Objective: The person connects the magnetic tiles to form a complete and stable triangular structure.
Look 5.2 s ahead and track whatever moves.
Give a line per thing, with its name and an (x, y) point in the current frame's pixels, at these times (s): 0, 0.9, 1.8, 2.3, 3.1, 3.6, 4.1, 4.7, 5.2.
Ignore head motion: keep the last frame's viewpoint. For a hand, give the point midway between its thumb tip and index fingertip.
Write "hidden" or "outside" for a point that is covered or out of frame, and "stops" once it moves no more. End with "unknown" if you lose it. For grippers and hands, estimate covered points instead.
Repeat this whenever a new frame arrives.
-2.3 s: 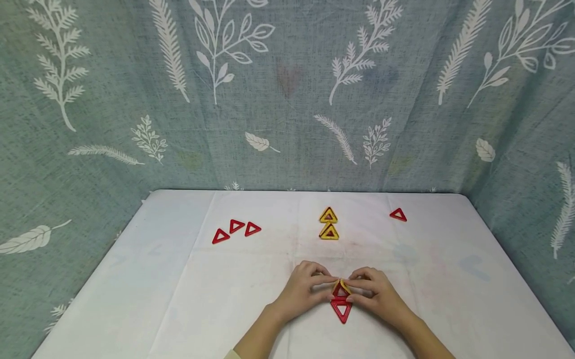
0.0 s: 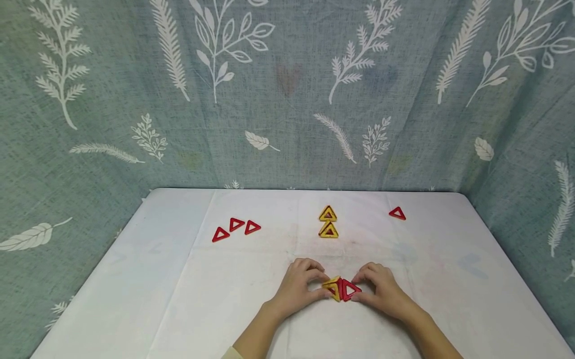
red and yellow four-tile magnetic pyramid: (341, 290) (337, 285) (330, 274) (330, 267) (329, 247) stops
left hand: (319, 288) (318, 286) (315, 276) (315, 268) (312, 248) (292, 248) (263, 238) (242, 225) (246, 228)
right hand: (340, 289) (333, 281) (324, 278) (325, 269) (324, 248) (341, 245) (372, 233) (388, 216) (384, 213)

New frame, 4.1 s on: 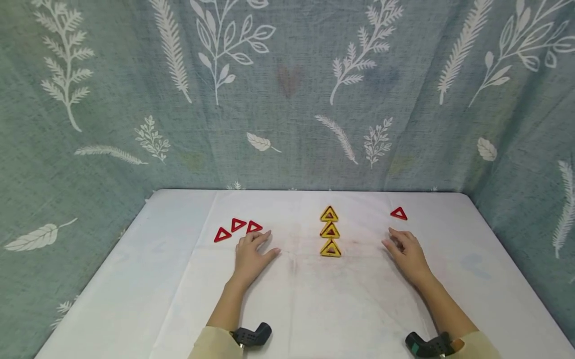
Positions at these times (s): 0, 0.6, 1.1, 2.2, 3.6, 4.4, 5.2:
red triangular magnetic tile: (254, 227) (254, 227) (255, 232) (268, 253) (303, 278) (319, 286) (329, 288)
red triangular magnetic tile: (399, 213) (399, 213) (396, 215) (381, 245) (367, 274) (348, 287) (343, 290)
left hand: (265, 239) (244, 226) (248, 229) (260, 250) (296, 276) (313, 284) (323, 286)
right hand: (374, 234) (390, 217) (386, 214) (372, 241) (356, 272) (336, 284) (331, 287)

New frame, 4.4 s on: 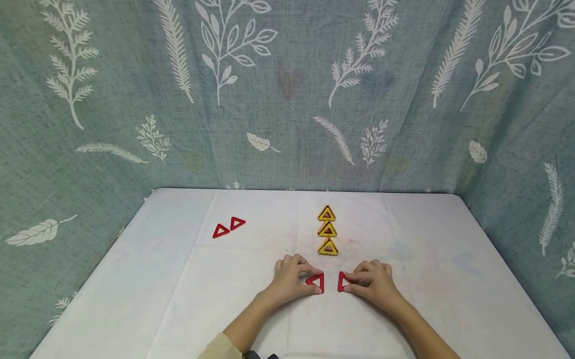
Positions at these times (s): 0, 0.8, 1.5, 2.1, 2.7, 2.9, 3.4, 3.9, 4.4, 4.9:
red triangular magnetic tile: (317, 282) (326, 284) stops
left hand: (311, 281) (321, 283) (291, 273) (261, 262) (238, 257) (230, 255) (210, 251) (202, 240) (209, 229) (212, 233)

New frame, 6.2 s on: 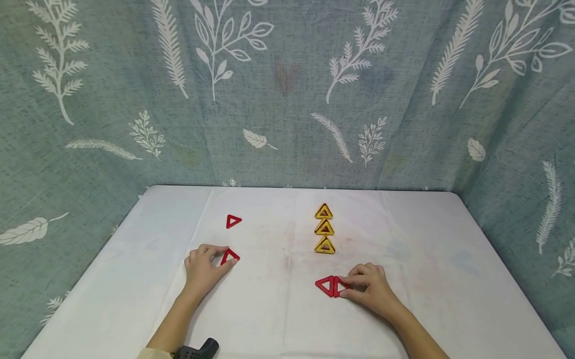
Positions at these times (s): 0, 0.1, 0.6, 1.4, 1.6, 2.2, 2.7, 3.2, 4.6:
red triangular magnetic tile: (230, 257) (233, 260) (242, 266) (258, 276) (261, 277) (281, 290) (293, 296) (303, 296) (318, 294)
left hand: (221, 254) (224, 256) (235, 262) (252, 272) (256, 275) (275, 288) (287, 293) (297, 295) (308, 293)

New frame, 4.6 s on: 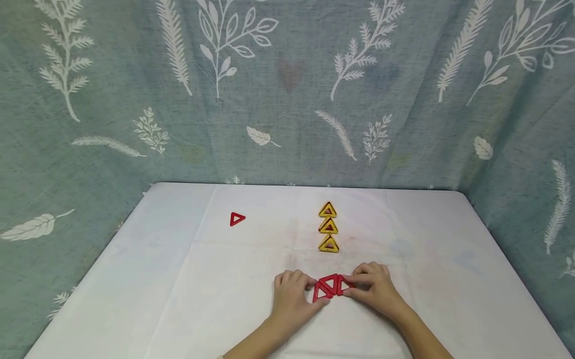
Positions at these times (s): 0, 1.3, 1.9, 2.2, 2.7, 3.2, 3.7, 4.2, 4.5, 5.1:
red triangular magnetic tile: (322, 292) (323, 294) (326, 302) stops
red triangular magnetic tile: (236, 218) (236, 218) (236, 218) (236, 218) (236, 218) (236, 218) (237, 218) (241, 221) (248, 227) (264, 239)
left hand: (312, 292) (313, 290) (279, 271) (261, 259) (237, 239) (221, 223) (226, 213) (231, 219) (236, 225) (255, 239)

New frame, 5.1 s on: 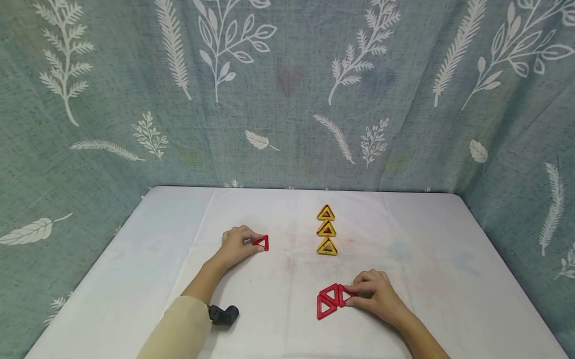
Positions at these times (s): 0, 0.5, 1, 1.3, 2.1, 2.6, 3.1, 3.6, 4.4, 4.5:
red triangular magnetic tile: (262, 242) (278, 251) (290, 257) (299, 262) (317, 279) (323, 284) stops
left hand: (253, 242) (269, 251) (282, 257) (289, 263) (307, 278) (313, 284) (313, 286) (313, 279) (305, 282) (305, 283)

